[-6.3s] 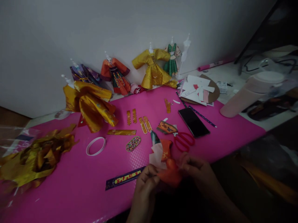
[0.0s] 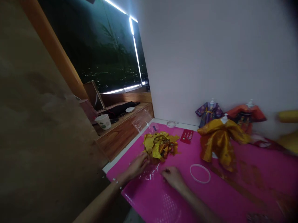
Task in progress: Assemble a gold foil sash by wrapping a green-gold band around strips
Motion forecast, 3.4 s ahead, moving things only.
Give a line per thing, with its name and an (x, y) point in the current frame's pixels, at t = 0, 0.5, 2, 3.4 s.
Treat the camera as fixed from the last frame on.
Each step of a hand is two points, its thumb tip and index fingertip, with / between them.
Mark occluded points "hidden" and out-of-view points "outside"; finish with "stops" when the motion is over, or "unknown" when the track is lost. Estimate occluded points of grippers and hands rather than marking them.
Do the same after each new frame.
clear plastic bag: (149, 174) (178, 208) outside outside
right hand: (160, 171)/(161, 176) (192, 207)/(192, 216) outside outside

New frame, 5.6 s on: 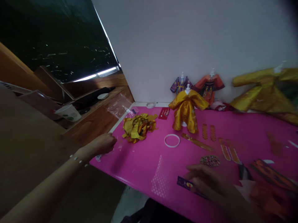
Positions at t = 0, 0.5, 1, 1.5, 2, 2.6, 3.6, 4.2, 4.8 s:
orange doll top with pale pink lining: (261, 199) (261, 199) (267, 199) outside outside outside outside outside outside
clear plastic bag: (107, 153) (122, 149) (149, 143) (149, 143) (149, 143) (149, 143) hidden hidden hidden
right hand: (194, 178)/(188, 170) outside (286, 210)/(278, 204) outside outside outside outside outside outside

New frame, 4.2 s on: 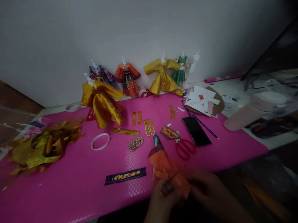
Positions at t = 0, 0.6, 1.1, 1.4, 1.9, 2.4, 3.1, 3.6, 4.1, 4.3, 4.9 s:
orange doll top with pale pink lining: (173, 176) (177, 180) (178, 179) (178, 177) (164, 180) (167, 171) (163, 168) (166, 167) (166, 171) (164, 172) (169, 176)
left hand: (184, 192)/(177, 175) (189, 197)/(180, 174) (172, 173)/(176, 170) (166, 166)/(168, 169) (163, 180)/(164, 188) (157, 171)/(149, 173) (153, 160)/(149, 165) (151, 161)/(151, 163) (157, 164)/(154, 170) (156, 163)/(152, 167) (169, 171)/(172, 178)
right hand: (189, 187)/(181, 187) (180, 186)/(184, 195) (185, 194)/(188, 200) (198, 193)/(201, 200) (177, 200)/(169, 178) (191, 176)/(200, 178) (176, 162)/(173, 159) (180, 160)/(179, 158) (182, 166)/(185, 168) (182, 162)/(184, 165) (166, 183)/(163, 171)

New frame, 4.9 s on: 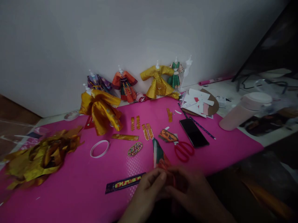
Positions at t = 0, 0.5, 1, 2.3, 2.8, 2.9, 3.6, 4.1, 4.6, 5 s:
orange doll top with pale pink lining: (169, 180) (168, 192) (165, 192) (166, 175) (161, 167) (161, 167) (125, 180) (91, 210) (149, 187) (155, 187)
orange, green and purple doll skirt: (159, 153) (159, 153) (159, 153) (160, 159) (158, 156) (157, 155) (121, 170) (86, 202) (145, 183) (148, 171)
navy strip with gold pattern: (125, 183) (125, 183) (125, 183) (125, 183) (125, 183) (125, 183) (123, 185) (122, 186) (139, 165) (145, 177)
left hand: (168, 174)/(171, 181) (164, 186)/(165, 185) (160, 185)/(161, 182) (152, 163)/(153, 160) (154, 156)/(151, 147) (154, 155)/(151, 146) (119, 165)/(119, 163) (88, 193)/(90, 190) (145, 178)/(149, 170) (146, 167)/(148, 165)
right hand: (167, 187)/(163, 175) (177, 192)/(172, 183) (176, 174)/(174, 171) (166, 165)/(166, 165) (161, 153)/(158, 145) (159, 154)/(156, 146) (156, 160)/(153, 161) (146, 181)/(142, 183) (148, 163)/(146, 154) (154, 185)/(152, 184)

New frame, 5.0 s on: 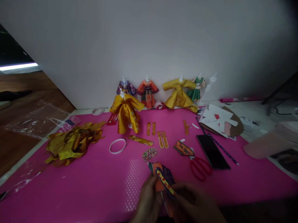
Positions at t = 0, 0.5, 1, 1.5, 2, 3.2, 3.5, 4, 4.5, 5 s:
orange doll top with pale pink lining: (169, 197) (180, 199) (167, 186) (165, 184) (154, 188) (172, 199) (167, 193) (165, 195) hidden hidden
orange, green and purple doll skirt: (162, 178) (176, 192) (165, 175) (163, 174) (151, 179) (170, 186) (163, 183) (164, 184) (154, 165) (153, 165)
navy strip with gold pattern: (165, 183) (171, 166) (169, 182) (169, 186) (184, 178) (180, 171) stops
orange butterfly-print band with green-gold edge: (184, 149) (184, 149) (184, 149) (184, 149) (184, 149) (184, 149) (183, 148) (183, 150) (164, 187) (164, 190)
left hand: (161, 173)/(163, 172) (173, 185)/(176, 179) (165, 173)/(169, 171) (163, 171)/(167, 167) (147, 172)/(149, 167) (168, 181)/(167, 172) (165, 181)/(162, 171) (164, 178)/(162, 170) (165, 178)/(165, 175) (161, 175)/(163, 173)
right hand: (170, 194)/(167, 193) (172, 169)/(169, 163) (179, 199)/(172, 189) (184, 202)/(180, 203) (184, 177)/(188, 183) (166, 168)/(167, 173) (189, 149)/(190, 151) (187, 145)/(189, 150) (169, 180)/(162, 173) (173, 190)/(166, 178)

